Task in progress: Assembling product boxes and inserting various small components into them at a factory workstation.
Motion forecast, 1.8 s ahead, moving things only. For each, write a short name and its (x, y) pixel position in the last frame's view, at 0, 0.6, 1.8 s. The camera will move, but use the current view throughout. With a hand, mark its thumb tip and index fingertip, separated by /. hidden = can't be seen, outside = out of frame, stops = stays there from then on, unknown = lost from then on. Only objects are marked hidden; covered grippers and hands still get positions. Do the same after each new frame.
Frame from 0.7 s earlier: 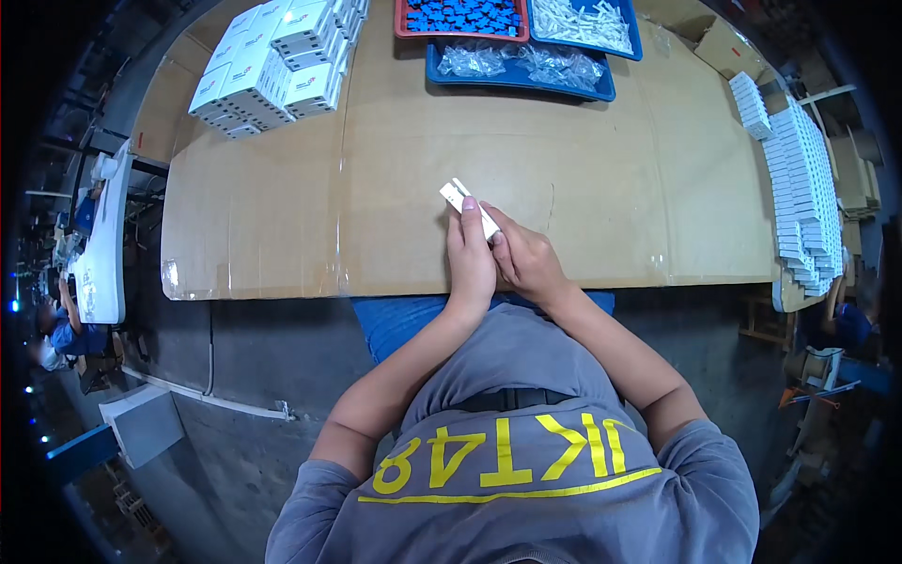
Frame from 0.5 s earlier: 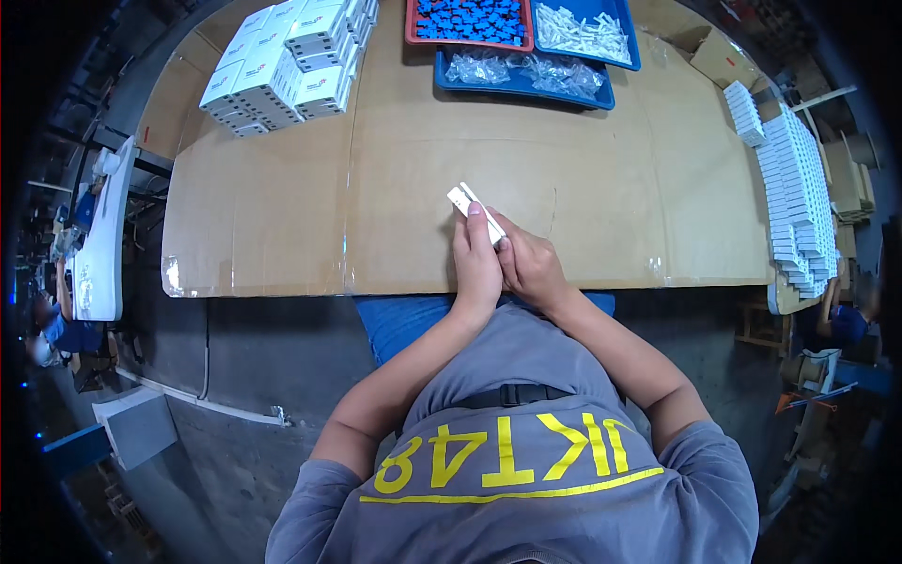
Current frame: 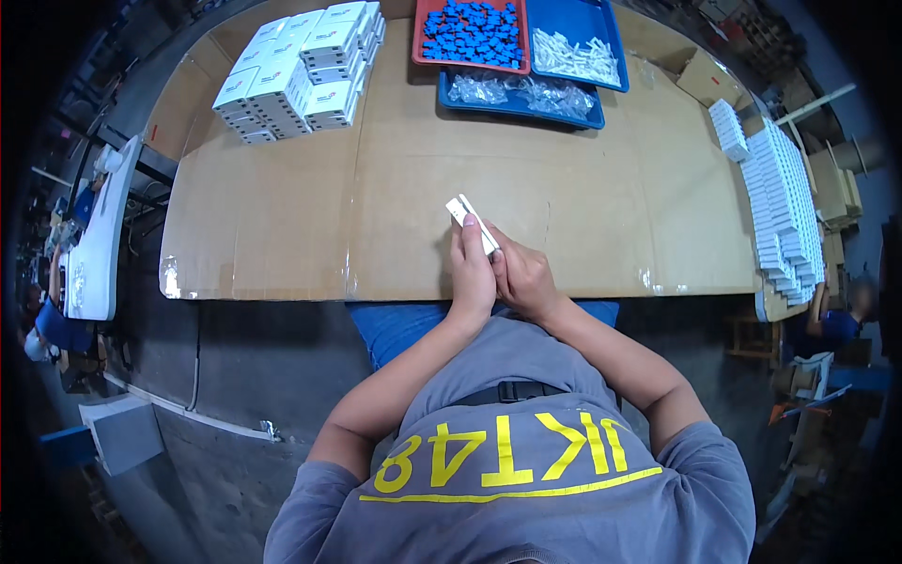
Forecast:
small white product box: (472, 226) (497, 204) (500, 204)
left hand: (465, 219)/(487, 225) (520, 233)/(469, 168) (494, 209)/(488, 173)
right hand: (493, 253)/(490, 224) (527, 213)/(508, 206) (511, 234)/(512, 198)

